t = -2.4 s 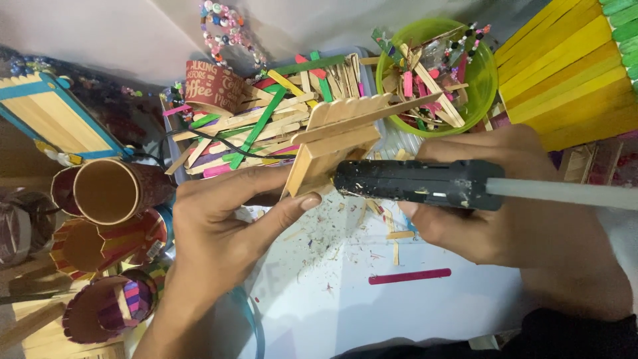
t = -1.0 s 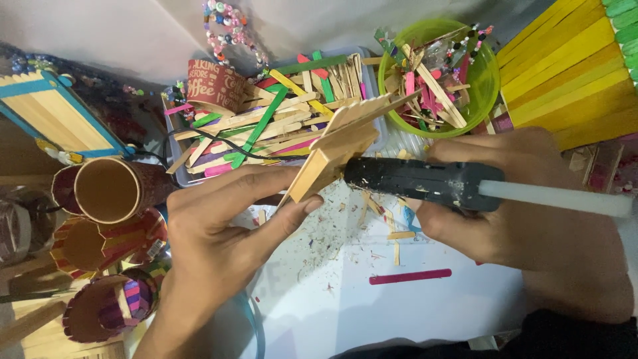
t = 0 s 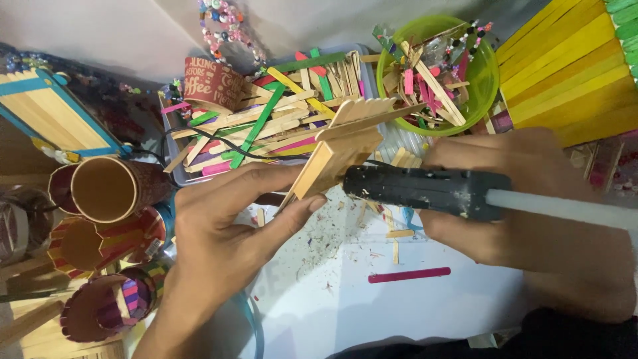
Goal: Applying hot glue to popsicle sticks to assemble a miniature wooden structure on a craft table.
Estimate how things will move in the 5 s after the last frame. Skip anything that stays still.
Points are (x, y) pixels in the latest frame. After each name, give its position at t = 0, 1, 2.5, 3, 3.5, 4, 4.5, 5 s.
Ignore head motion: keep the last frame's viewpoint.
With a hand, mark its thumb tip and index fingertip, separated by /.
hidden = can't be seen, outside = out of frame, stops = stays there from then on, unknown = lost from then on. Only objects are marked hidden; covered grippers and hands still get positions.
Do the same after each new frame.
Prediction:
wooden popsicle-stick structure: (339, 152) (344, 155) (343, 161) (345, 160) (345, 163) (340, 168) (337, 166) (326, 168)
black hot glue gun: (429, 190) (416, 204) (397, 183) (392, 190) (399, 184) (415, 168) (427, 159) (396, 201)
left hand: (317, 200)/(307, 172) (318, 203)/(316, 178) (319, 200)/(325, 188) (319, 199)/(325, 185) (318, 202)/(327, 189) (318, 202)/(327, 189) (321, 203)/(319, 156) (330, 223)/(304, 132)
right hand: (430, 204)/(452, 208) (412, 223)/(414, 198) (395, 192)/(398, 192) (386, 206)/(396, 201) (395, 201)/(400, 198) (395, 185)/(425, 188) (406, 184)/(425, 147) (404, 203)/(396, 174)

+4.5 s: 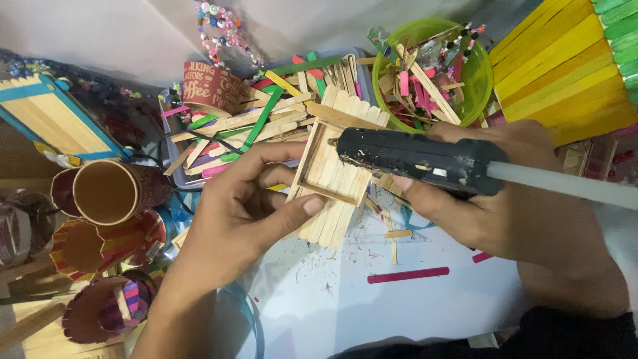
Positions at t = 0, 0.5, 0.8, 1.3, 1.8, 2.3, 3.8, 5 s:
wooden popsicle-stick structure: (334, 167) (323, 169) (325, 170) (315, 181) (312, 182) (322, 175) (329, 176) (328, 174)
black hot glue gun: (423, 160) (392, 201) (388, 220) (387, 226) (384, 229) (388, 226) (386, 229) (378, 228)
left hand: (318, 203)/(316, 157) (327, 223)/(301, 134) (326, 227)/(309, 146) (287, 181)/(284, 172) (282, 183)/(261, 180) (306, 210)/(292, 116) (311, 208)/(319, 165) (305, 207)/(315, 164)
right hand: (402, 183)/(420, 147) (400, 202)/(392, 174) (402, 191)/(393, 178) (400, 191)/(395, 180) (408, 176)/(394, 187) (417, 175)/(401, 179) (471, 197)/(447, 201) (460, 202)/(441, 208)

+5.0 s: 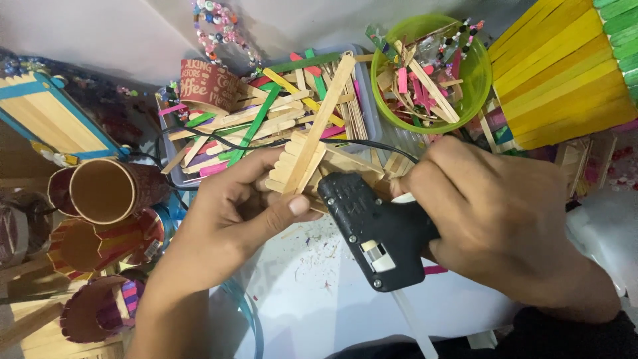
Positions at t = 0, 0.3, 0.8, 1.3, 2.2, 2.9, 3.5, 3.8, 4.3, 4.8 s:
wooden popsicle-stick structure: (325, 173) (325, 172) (325, 173) (322, 172) (315, 173) (323, 192) (328, 194) (328, 192) (322, 192) (318, 191)
black hot glue gun: (376, 226) (380, 224) (377, 226) (388, 236) (386, 212) (377, 242) (376, 244) (377, 241) (382, 232) (383, 218)
left hand: (302, 206)/(312, 162) (301, 207)/(310, 161) (302, 207)/(312, 166) (288, 193)/(294, 132) (297, 199)/(281, 147) (301, 203)/(301, 176) (302, 204)/(299, 187) (301, 204)/(298, 187) (296, 198)/(289, 187) (296, 201)/(287, 183)
right hand: (458, 200)/(438, 206) (443, 206)/(430, 197) (465, 208)/(441, 205) (452, 192)/(423, 199) (457, 193)/(406, 167) (415, 179)/(393, 189) (408, 160)/(421, 201) (428, 155)/(434, 204) (454, 151)/(438, 196) (484, 165)/(447, 189)

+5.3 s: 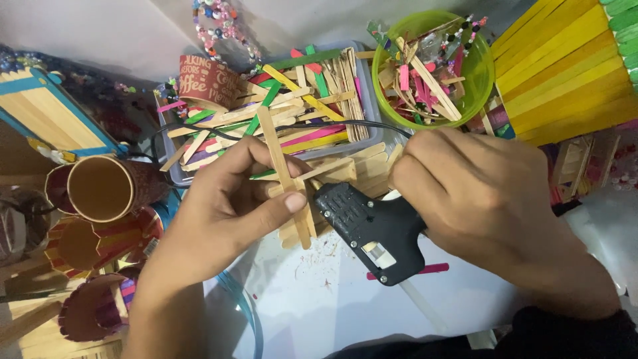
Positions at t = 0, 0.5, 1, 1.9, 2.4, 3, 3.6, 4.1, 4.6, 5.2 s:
wooden popsicle-stick structure: (323, 189) (316, 187) (313, 184) (321, 188) (318, 190) (317, 190) (318, 185) (320, 185) (307, 184) (298, 189)
black hot glue gun: (373, 227) (382, 217) (384, 208) (379, 229) (380, 217) (378, 224) (392, 236) (385, 231) (422, 232) (424, 151)
left hand: (299, 199)/(294, 180) (289, 198)/(284, 181) (288, 202)/(278, 183) (294, 193)/(285, 178) (292, 196)/(277, 181) (293, 197)/(281, 184) (290, 188)/(283, 182) (292, 195)/(286, 181) (266, 180)/(260, 169) (255, 170)/(256, 155)
right hand: (451, 146)/(433, 193) (474, 159)/(449, 190) (473, 177)/(449, 182) (472, 172)/(433, 193) (477, 172)/(448, 195) (468, 179)/(442, 202) (469, 196)/(436, 193) (464, 195)/(438, 204) (416, 187)/(421, 183) (366, 170)/(363, 149)

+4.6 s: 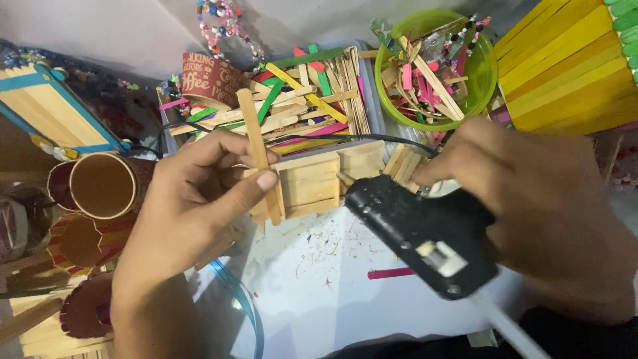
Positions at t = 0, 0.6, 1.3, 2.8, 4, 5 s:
wooden popsicle-stick structure: (309, 182) (300, 188) (246, 168) (306, 160) (302, 151) (309, 157)
black hot glue gun: (424, 231) (427, 149) (415, 183) (357, 210) stops
left hand: (268, 178)/(263, 167) (258, 168)/(258, 153) (211, 136)/(204, 120) (305, 220)/(263, 138) (308, 202)/(259, 131) (273, 189)/(268, 159)
right hand: (419, 187)/(423, 182) (369, 169)/(366, 147) (396, 197)/(390, 187) (331, 222)/(326, 194) (346, 191)/(350, 140) (354, 182)/(360, 118)

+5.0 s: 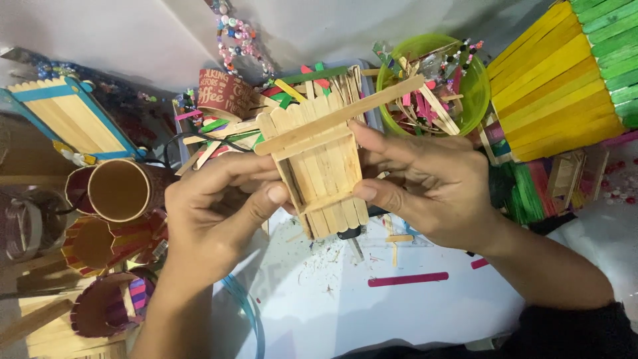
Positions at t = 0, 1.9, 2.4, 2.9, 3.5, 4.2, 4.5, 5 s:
wooden popsicle-stick structure: (317, 165) (315, 165) (317, 172) (326, 168) (337, 177) (334, 195) (330, 186) (328, 189)
left hand: (283, 194)/(278, 166) (288, 183)/(292, 169) (290, 191)/(292, 177) (300, 194)/(301, 177) (323, 221)/(318, 183) (343, 217)/(318, 161) (332, 188)/(317, 161) (333, 194)/(330, 155)

